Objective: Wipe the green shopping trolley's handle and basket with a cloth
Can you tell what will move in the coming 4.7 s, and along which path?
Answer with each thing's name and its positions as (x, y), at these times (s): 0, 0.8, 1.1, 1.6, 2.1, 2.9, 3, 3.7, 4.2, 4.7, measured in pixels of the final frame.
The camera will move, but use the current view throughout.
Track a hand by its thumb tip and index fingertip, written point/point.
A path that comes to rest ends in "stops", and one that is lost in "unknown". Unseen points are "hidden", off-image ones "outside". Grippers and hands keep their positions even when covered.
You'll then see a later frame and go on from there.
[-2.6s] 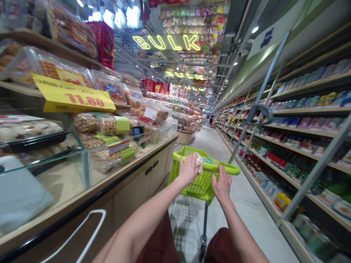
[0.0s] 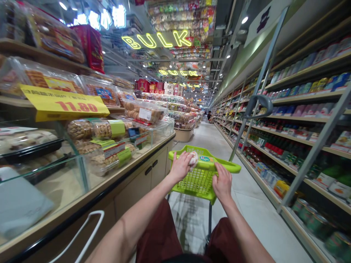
crumpled white cloth: (193, 159) (184, 157) (172, 155) (207, 156) (213, 156) (220, 158) (213, 158) (206, 159) (221, 160) (213, 158)
left hand: (190, 165)/(194, 156) (180, 160)/(183, 151) (170, 156)/(170, 148) (204, 165)/(205, 151) (196, 170)/(198, 156) (193, 171)/(196, 157) stops
right hand: (217, 175)/(214, 164) (218, 175)/(214, 164) (217, 175)/(214, 164) (204, 168)/(208, 157) (212, 164)/(215, 155) (223, 169)/(220, 158) (216, 169)/(211, 159) (212, 171)/(207, 160) (226, 170)/(223, 160) (217, 166)/(217, 156)

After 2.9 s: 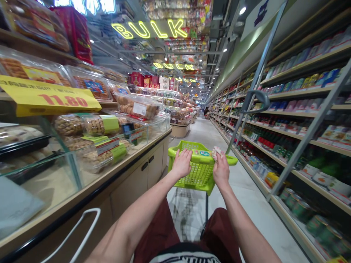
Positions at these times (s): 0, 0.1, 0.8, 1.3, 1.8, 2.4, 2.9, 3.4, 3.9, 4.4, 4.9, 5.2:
crumpled white cloth: (216, 153) (209, 152) (202, 153) (217, 154) (209, 153) (206, 153) (231, 160) (235, 161) (213, 155) (208, 155) (210, 152) (197, 151)
right hand: (219, 163)/(216, 152) (212, 163)/(207, 153) (208, 165)/(203, 154) (221, 164)/(219, 154) (213, 160)/(213, 150) (209, 165)/(202, 158) (224, 163)/(231, 155) (234, 162)/(238, 155) (214, 164)/(215, 153) (207, 164)/(206, 153) (210, 161)/(209, 150) (201, 164)/(196, 153)

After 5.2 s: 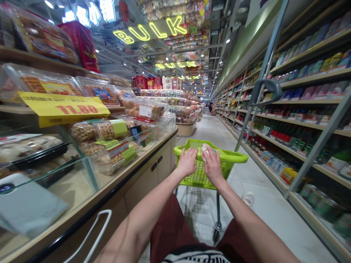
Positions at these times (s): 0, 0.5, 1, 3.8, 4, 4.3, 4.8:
crumpled white cloth: (205, 150) (201, 151) (200, 150) hidden hidden (217, 146) (214, 148)
left hand: (195, 164)/(198, 150) (193, 164)/(195, 150) (190, 166)/(193, 151) (192, 166)/(190, 149) (192, 164)/(190, 149) (190, 165)/(191, 149) (187, 164)/(187, 149)

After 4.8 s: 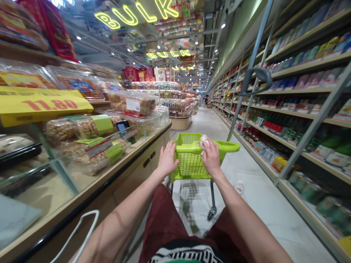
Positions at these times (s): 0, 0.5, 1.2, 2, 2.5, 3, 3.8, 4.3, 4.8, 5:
green shopping trolley: (196, 156) (194, 156) (199, 156) (197, 156) (197, 156) (197, 158) (207, 157) (210, 158) stops
crumpled white cloth: (204, 142) (196, 144) (197, 142) (196, 147) (175, 146) (187, 149) (195, 152) (206, 155) (204, 154) (216, 157)
left hand: (176, 159)/(176, 144) (182, 160)/(184, 146) (199, 150)/(199, 139) (192, 153)/(196, 143) (173, 152)/(178, 143) (184, 156)/(188, 146) (193, 158)/(198, 150) (200, 161)/(207, 152) (201, 160)/(208, 151) (206, 161)/(214, 153)
right hand: (206, 152)/(201, 142) (202, 154)/(195, 144) (199, 153)/(203, 136) (205, 153)/(206, 142) (207, 155)/(208, 144) (212, 155)/(213, 145) (233, 156)/(235, 148) (230, 159)/(229, 151) (228, 162)/(227, 154) (226, 161)/(225, 154)

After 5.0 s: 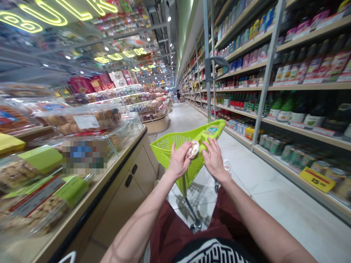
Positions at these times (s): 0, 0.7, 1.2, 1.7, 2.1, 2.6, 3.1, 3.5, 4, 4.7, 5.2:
green shopping trolley: (188, 152) (185, 152) (181, 157) (181, 158) (182, 154) (183, 155) (183, 155) (182, 155) (185, 158) stops
crumpled white cloth: (193, 150) (183, 150) (185, 151) (191, 151) (189, 152) (191, 152) (175, 157) (181, 155) (171, 163) (161, 164) (168, 162)
left hand: (185, 157)/(190, 146) (183, 152)/(184, 151) (183, 158)/(185, 150) (188, 159)/(191, 148) (186, 161)/(188, 149) (189, 156)/(190, 150) (174, 162)/(175, 155) (178, 160)/(180, 153) (167, 170)/(170, 162) (160, 169)/(162, 162) (166, 167)/(168, 159)
right hand: (203, 150)/(201, 143) (204, 151)/(201, 145) (216, 146)/(212, 139) (208, 151)/(204, 145) (210, 152)/(206, 145) (210, 152)/(207, 145) (202, 150)/(199, 145) (197, 155)/(193, 149) (203, 157)/(199, 151) (189, 163)/(186, 157) (190, 164)/(186, 157)

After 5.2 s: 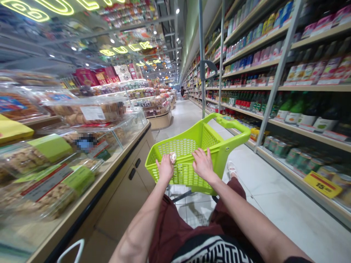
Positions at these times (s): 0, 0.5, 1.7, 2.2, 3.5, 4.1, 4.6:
green shopping trolley: (192, 153) (191, 153) (190, 153) (185, 150) (185, 152) stops
crumpled white cloth: (173, 158) (181, 160) (235, 132) (209, 162) (201, 156) (192, 158) (189, 164)
left hand: (170, 163)/(172, 155) (182, 166)/(180, 154) (187, 169)/(185, 153) (184, 166)/(180, 152) (184, 170)/(180, 154) (183, 171)/(181, 154) (180, 172)/(179, 156)
right hand: (195, 161)/(191, 154) (182, 161)/(180, 155) (236, 144)/(229, 135) (215, 170)/(206, 165) (207, 166)/(198, 159) (198, 168)/(190, 161) (194, 173)/(185, 168)

